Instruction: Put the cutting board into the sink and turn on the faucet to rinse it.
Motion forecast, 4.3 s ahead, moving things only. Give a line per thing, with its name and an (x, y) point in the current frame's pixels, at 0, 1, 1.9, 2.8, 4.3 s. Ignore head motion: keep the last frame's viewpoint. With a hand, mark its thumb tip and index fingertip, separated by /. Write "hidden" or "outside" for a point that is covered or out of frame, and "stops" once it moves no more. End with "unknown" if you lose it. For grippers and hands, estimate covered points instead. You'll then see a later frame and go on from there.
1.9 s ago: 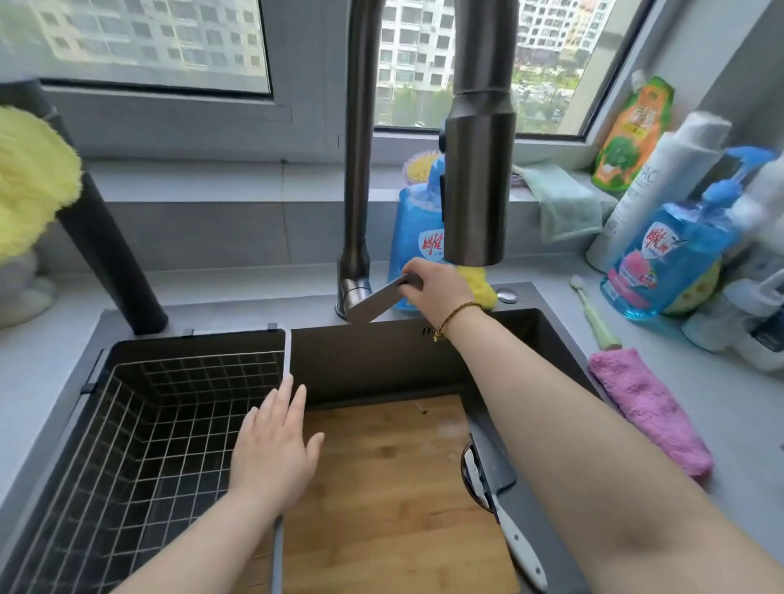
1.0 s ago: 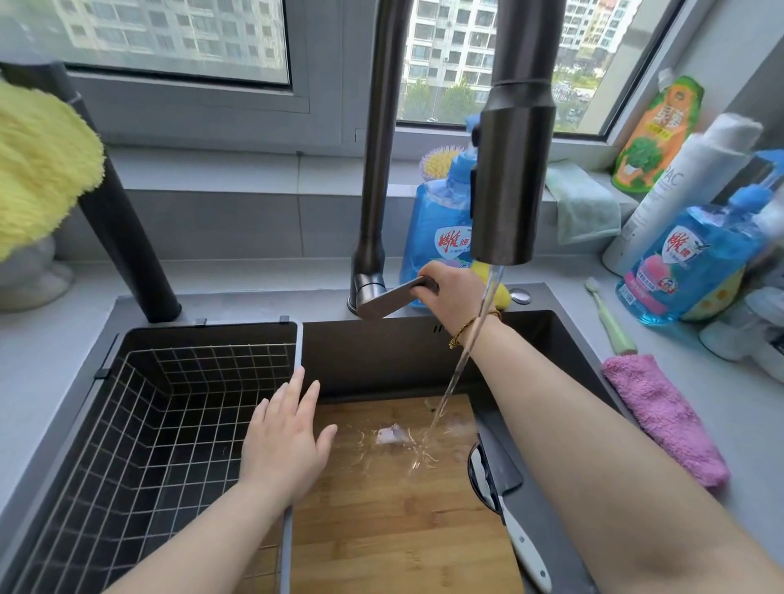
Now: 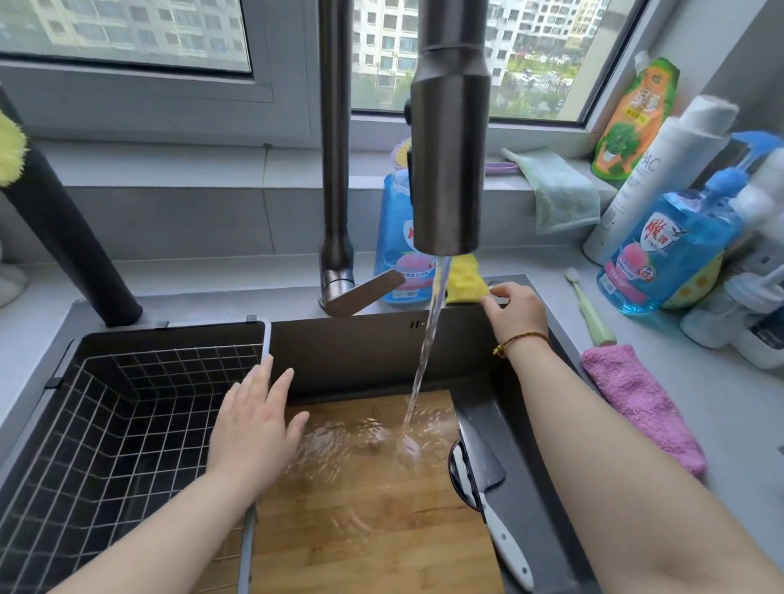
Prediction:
yellow and green sponge: (463, 280) (482, 281) (412, 461) (407, 442) (291, 460)
left hand: (310, 393)/(290, 347) (299, 442)/(280, 418) (413, 424)/(405, 387) (407, 389)/(403, 397) (302, 424)/(309, 406)
right hand: (483, 293)/(491, 287) (456, 307)/(474, 293) (410, 448)/(423, 407) (422, 400)/(407, 406) (363, 420)/(336, 421)

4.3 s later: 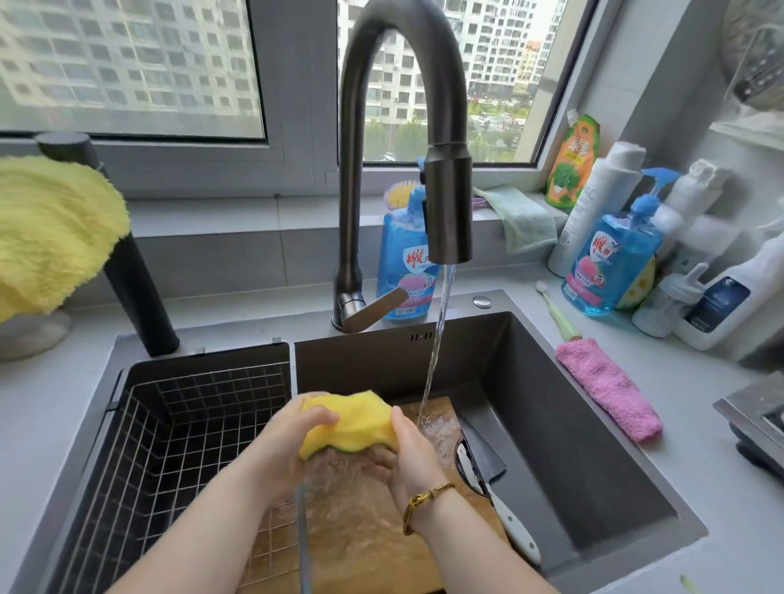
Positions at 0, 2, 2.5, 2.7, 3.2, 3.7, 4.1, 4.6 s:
yellow and green sponge: (349, 424) hidden hidden hidden (468, 226) (568, 333) (463, 461) (408, 465)
right hand: (388, 407)/(365, 411) (423, 162)/(411, 161) (425, 165)/(411, 164) (429, 161)/(415, 161) (488, 209)/(485, 215) (611, 297)/(579, 309) (490, 426)/(492, 434) (414, 417)/(419, 446)

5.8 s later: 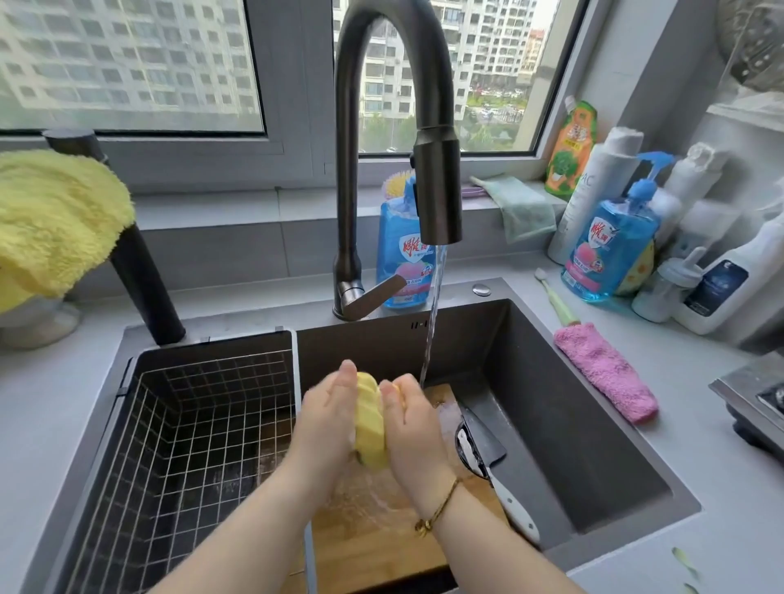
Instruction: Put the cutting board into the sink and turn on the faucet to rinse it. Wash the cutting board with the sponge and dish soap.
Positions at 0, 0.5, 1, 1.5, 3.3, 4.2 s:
yellow and green sponge: (369, 420) (360, 421) (382, 419) (516, 436) (569, 449) (581, 456)
wooden cutting board with black handle: (368, 496) (368, 496) (368, 496) (368, 496) (332, 466) (337, 397)
left hand: (345, 355)/(365, 396) (343, 363)/(365, 396) (341, 356)/(367, 383) (399, 417)/(411, 445) (476, 417)/(469, 411) (406, 298)/(433, 302)
right hand: (380, 372)/(379, 402) (366, 368)/(369, 400) (411, 380)/(400, 409) (519, 425)/(527, 422) (572, 440)/(577, 432) (586, 452)/(589, 453)

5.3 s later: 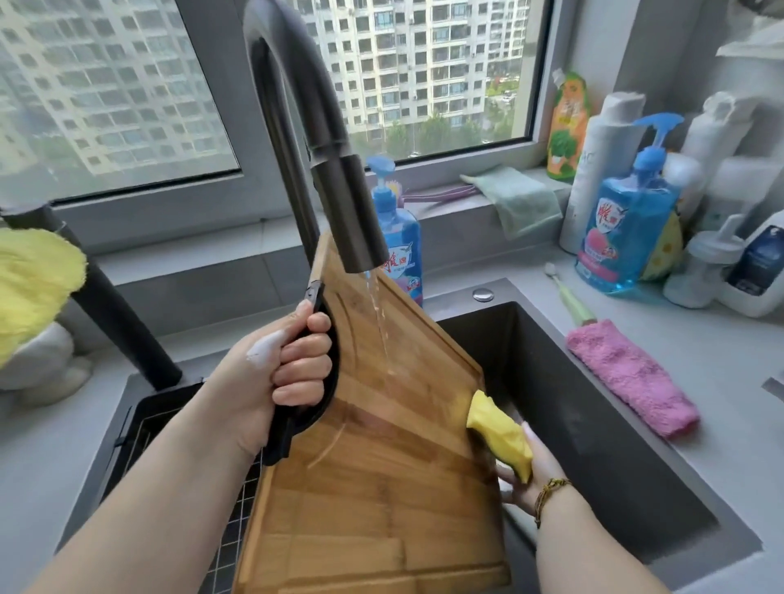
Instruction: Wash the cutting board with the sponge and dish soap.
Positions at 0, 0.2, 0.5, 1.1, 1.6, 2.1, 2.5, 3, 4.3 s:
yellow and green sponge: (517, 429) (508, 422) (548, 410) (595, 386) (520, 421) (443, 516) (189, 458) (126, 475) (97, 528)
wooden cutting board with black handle: (375, 433) (374, 426) (393, 437) (436, 488) (353, 508) (272, 523) (247, 540) (211, 541) (228, 530)

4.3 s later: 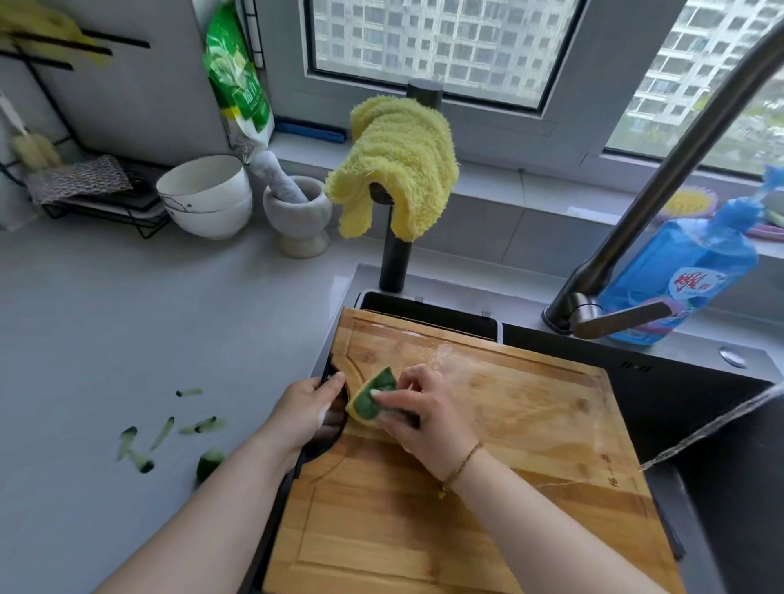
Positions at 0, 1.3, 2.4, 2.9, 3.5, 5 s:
yellow and green sponge: (375, 398) (381, 475) (410, 339) (427, 315) (426, 365) (358, 550)
wooden cutting board with black handle: (466, 459) (460, 435) (403, 441) (402, 443) (406, 443) (400, 437)
left hand: (344, 368)/(346, 397) (332, 362)/(339, 370) (275, 368)/(263, 333) (273, 371)/(261, 336) (270, 376)/(258, 342) (252, 372)/(242, 339)
right hand: (375, 405)/(366, 379) (368, 481)/(367, 443) (411, 340)/(409, 321) (426, 315)/(427, 299) (421, 369)/(422, 343) (359, 584)/(347, 556)

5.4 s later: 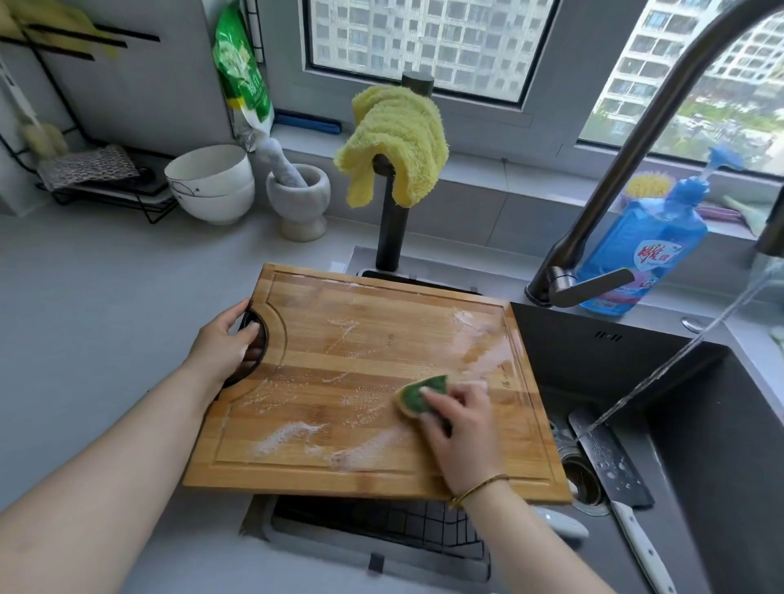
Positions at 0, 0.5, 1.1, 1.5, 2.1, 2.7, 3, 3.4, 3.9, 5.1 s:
yellow and green sponge: (423, 397) (432, 319) (375, 296) (408, 302) (512, 315) (483, 353) (440, 391) (433, 423) (478, 427) (566, 315)
wooden cutting board with black handle: (380, 377) (373, 385) (377, 388) (376, 389) (378, 383) (376, 379) (376, 380) (377, 380) (375, 380) (378, 358)
left hand: (257, 318)/(246, 292) (255, 328)/(245, 303) (262, 325)/(254, 299) (262, 325)/(251, 299) (261, 324)/(251, 298) (259, 326)/(249, 302) (260, 327)/(250, 302) (261, 325)/(250, 300) (261, 325)/(249, 302) (203, 275)/(223, 297)
right hand: (421, 400)/(421, 374) (428, 318)/(432, 300) (376, 297)/(373, 283) (409, 304)/(407, 290) (518, 313)/(521, 308) (481, 348)/(486, 335) (437, 392)/(437, 373) (432, 449)/(431, 436) (476, 444)/(479, 433) (578, 292)/(556, 292)

